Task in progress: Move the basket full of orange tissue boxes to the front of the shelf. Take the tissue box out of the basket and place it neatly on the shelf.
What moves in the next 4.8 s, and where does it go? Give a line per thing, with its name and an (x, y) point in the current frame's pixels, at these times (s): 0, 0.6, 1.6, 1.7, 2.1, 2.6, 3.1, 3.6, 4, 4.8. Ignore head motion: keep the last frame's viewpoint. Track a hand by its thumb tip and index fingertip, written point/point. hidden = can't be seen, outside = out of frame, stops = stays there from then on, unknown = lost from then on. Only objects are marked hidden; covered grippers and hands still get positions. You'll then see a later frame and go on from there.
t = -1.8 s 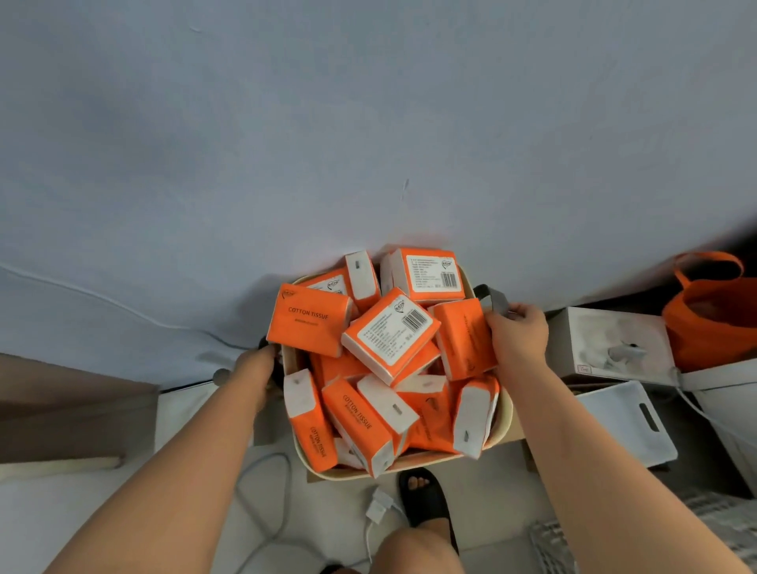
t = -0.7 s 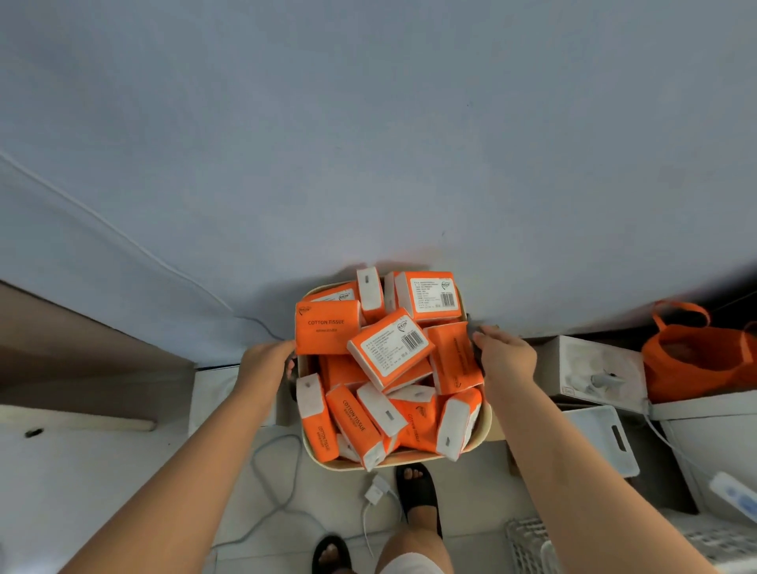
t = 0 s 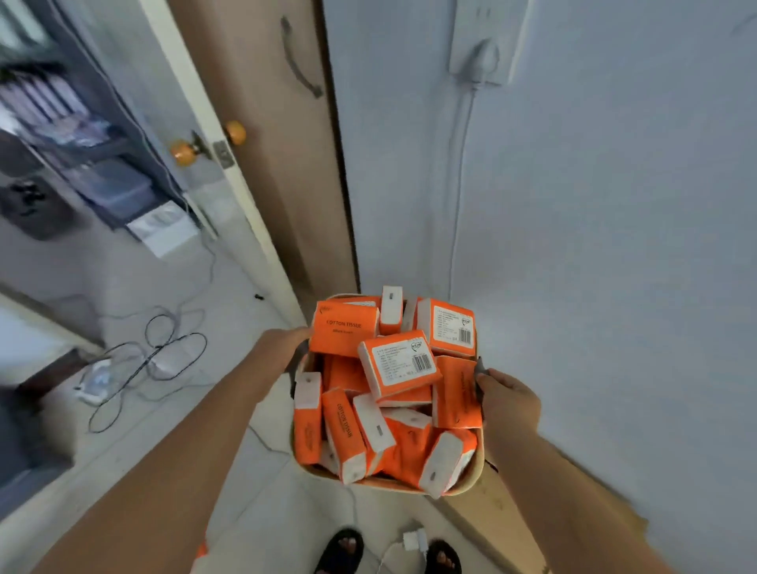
beige basket with dark handles: (388, 400) (169, 484) outside outside outside outside outside outside outside outside
orange tissue pack: (399, 363) (97, 466) outside outside outside outside hidden outside outside outside
orange tissue pack: (450, 327) (117, 394) outside outside outside outside outside outside outside outside
orange tissue pack: (406, 396) (121, 495) outside outside outside outside hidden outside outside outside
orange tissue pack: (343, 328) (3, 489) outside outside outside hidden hidden hidden outside outside
orange tissue pack: (392, 308) (55, 418) outside outside outside outside outside outside outside outside
orange tissue pack: (457, 392) (194, 433) outside outside outside outside outside outside outside outside
orange tissue pack: (445, 463) (215, 507) outside outside outside outside outside outside outside outside
left hand: (315, 334)/(306, 349) outside outside outside unknown
right hand: (480, 365)/(480, 369) (216, 398)/(219, 391) outside outside outside outside outside outside outside outside

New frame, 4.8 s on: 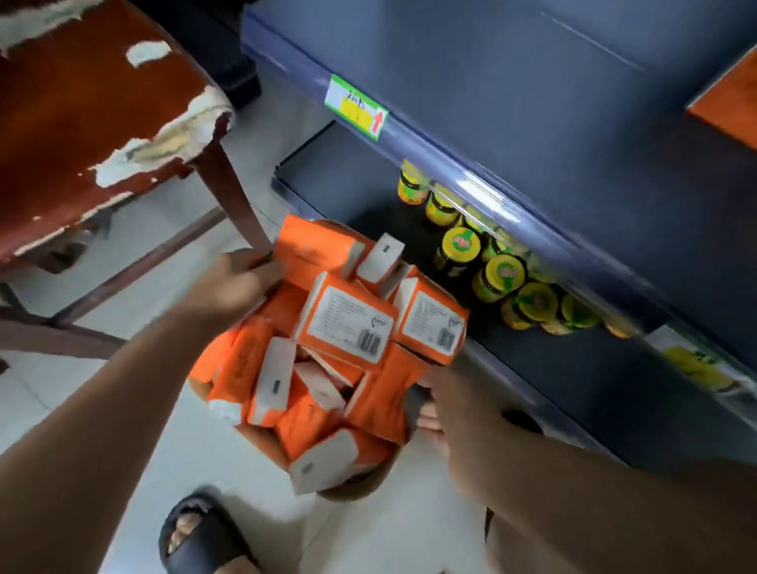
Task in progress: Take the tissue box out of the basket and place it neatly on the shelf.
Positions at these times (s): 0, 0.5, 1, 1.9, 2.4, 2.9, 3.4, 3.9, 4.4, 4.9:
beige basket with dark handles: (331, 367) (333, 347) stops
orange tissue pack: (345, 322) (348, 333) (356, 327) (354, 297) (652, 219) outside outside outside outside outside
orange tissue pack: (431, 321) (441, 345) (443, 346) (462, 314) (709, 318) outside outside outside outside outside
orange tissue pack: (334, 365) (365, 391) stops
left hand: (284, 259)/(279, 278) (342, 286)/(310, 286) (342, 327)/(320, 310) (351, 319)/(340, 269) (600, 277)/(580, 241) outside outside outside outside outside
right hand: (405, 377)/(407, 388) (451, 360)/(463, 355) (423, 346)/(427, 335) (442, 299)/(455, 260) (742, 239)/(632, 256) outside outside outside outside outside

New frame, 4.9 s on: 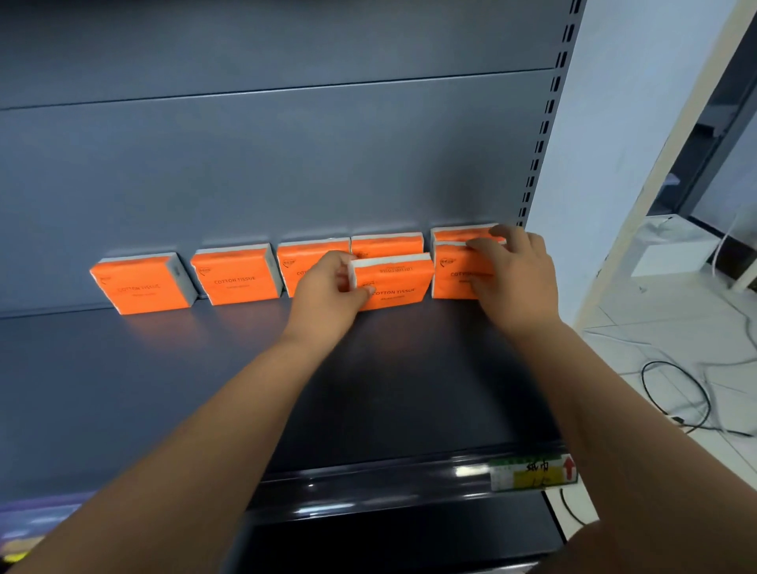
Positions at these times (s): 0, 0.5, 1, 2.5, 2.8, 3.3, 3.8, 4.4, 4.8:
orange tissue pack: (390, 282) (396, 274) (406, 273) (394, 271) stops
orange tissue pack: (465, 270) (461, 268) (469, 269) (485, 266) stops
left hand: (370, 292)/(363, 268) (376, 275)/(368, 242) (386, 271)/(380, 250) (110, 339)/(66, 302) outside outside outside outside outside
right hand: (486, 279)/(475, 246) (489, 275)/(470, 239) (491, 274)/(470, 240) (155, 328)/(186, 267) outside outside outside outside outside

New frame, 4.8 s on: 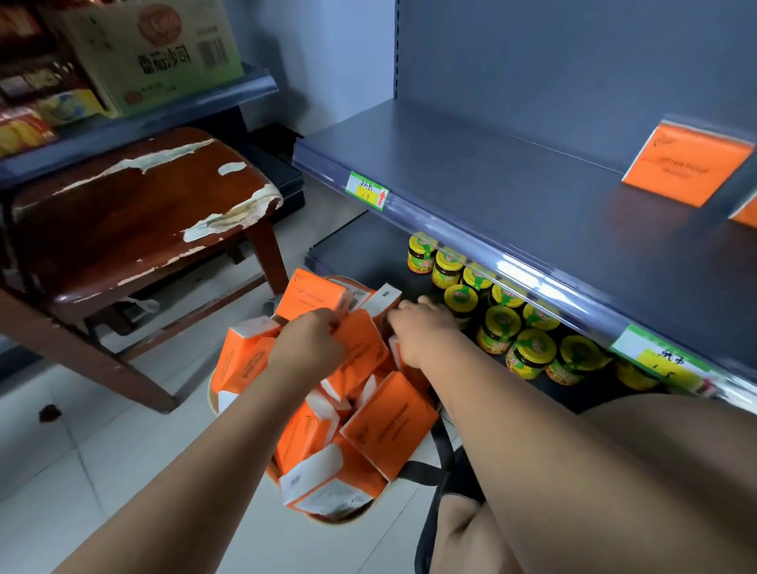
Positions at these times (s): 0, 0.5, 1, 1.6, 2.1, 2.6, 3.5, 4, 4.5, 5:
orange tissue pack: (352, 352) (348, 319) (493, 236) outside outside outside outside outside outside outside
orange tissue pack: (406, 355) (428, 313) (622, 210) outside outside outside outside outside stops
left hand: (335, 344)/(338, 319) (337, 313)/(341, 315) (491, 259)/(478, 234) outside outside outside outside outside outside (557, 233)/(505, 193)
right hand: (394, 336)/(393, 319) (425, 312)/(441, 285) (602, 205)/(679, 198) outside outside outside outside outside outside (601, 220)/(613, 181)

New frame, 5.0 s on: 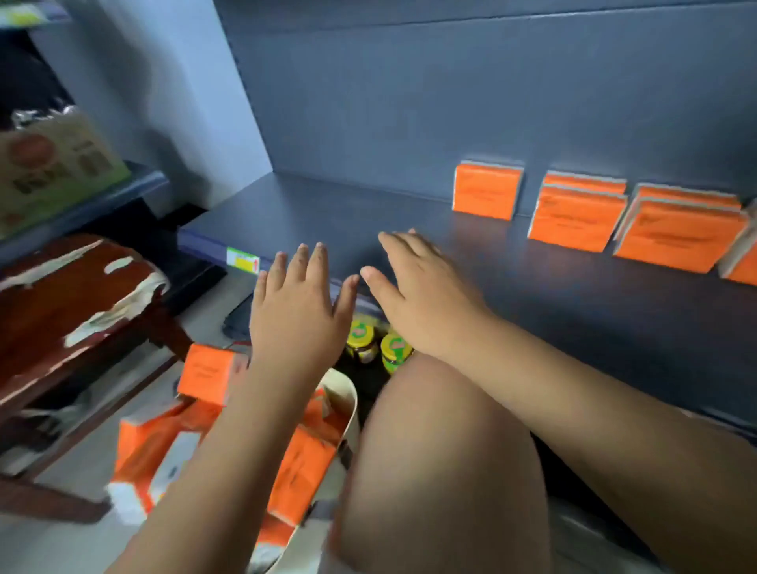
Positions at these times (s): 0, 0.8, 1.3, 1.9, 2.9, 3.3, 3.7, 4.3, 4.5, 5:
orange tissue pack: (212, 374) (212, 374) (220, 376) (208, 383) (383, 267) (469, 266) (465, 230) (474, 193) stops
orange tissue pack: (275, 369) (275, 369) (271, 380) (287, 376) (511, 254) (565, 248) (551, 240) (513, 234) (504, 233) (462, 221)
left hand: (350, 280)/(316, 253) (178, 444)/(152, 426) (197, 368)/(196, 339) (192, 372)/(183, 357) (367, 258)/(360, 233) (441, 265)/(442, 235) (437, 228)/(445, 201) (458, 192)/(464, 174) (444, 195)/(439, 181) (445, 192)/(439, 200)
right hand: (368, 265)/(384, 230) (256, 434)/(274, 411) (273, 376)/(253, 347) (299, 371)/(289, 362) (555, 262)/(552, 204) (617, 257)/(618, 210) (596, 244)/(606, 205) (552, 237)/(557, 199) (539, 236)/(547, 201) (493, 249)/(498, 231)

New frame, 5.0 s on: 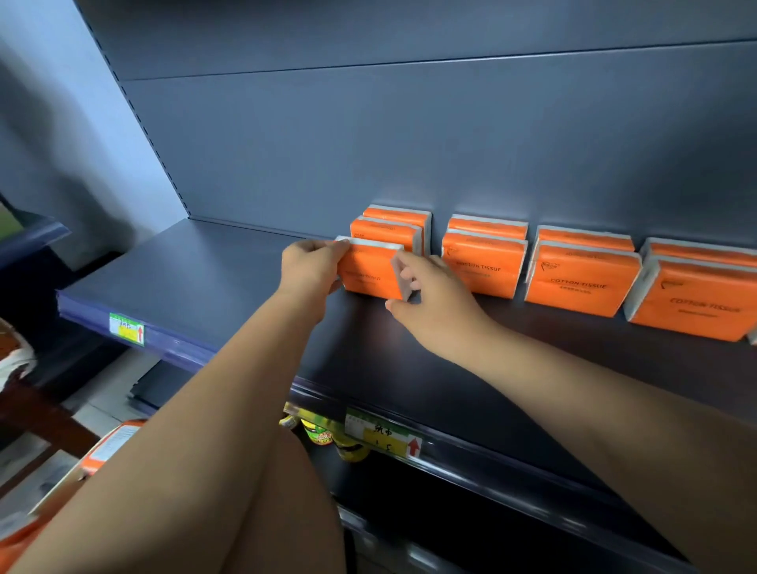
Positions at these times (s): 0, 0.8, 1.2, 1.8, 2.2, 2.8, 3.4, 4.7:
orange tissue pack: outside outside outside outside outside outside (180, 425) (610, 291)
orange tissue pack: outside outside outside outside outside outside outside (504, 289)
left hand: (345, 241)/(339, 250) (348, 223)/(328, 227) (240, 313)/(198, 272) outside outside outside outside (484, 275)/(487, 250)
right hand: (390, 305)/(396, 285) (399, 286)/(407, 282) (263, 333)/(285, 269) (51, 550)/(120, 467) outside outside/(158, 567) (185, 435)/(192, 420) (642, 294)/(664, 259)

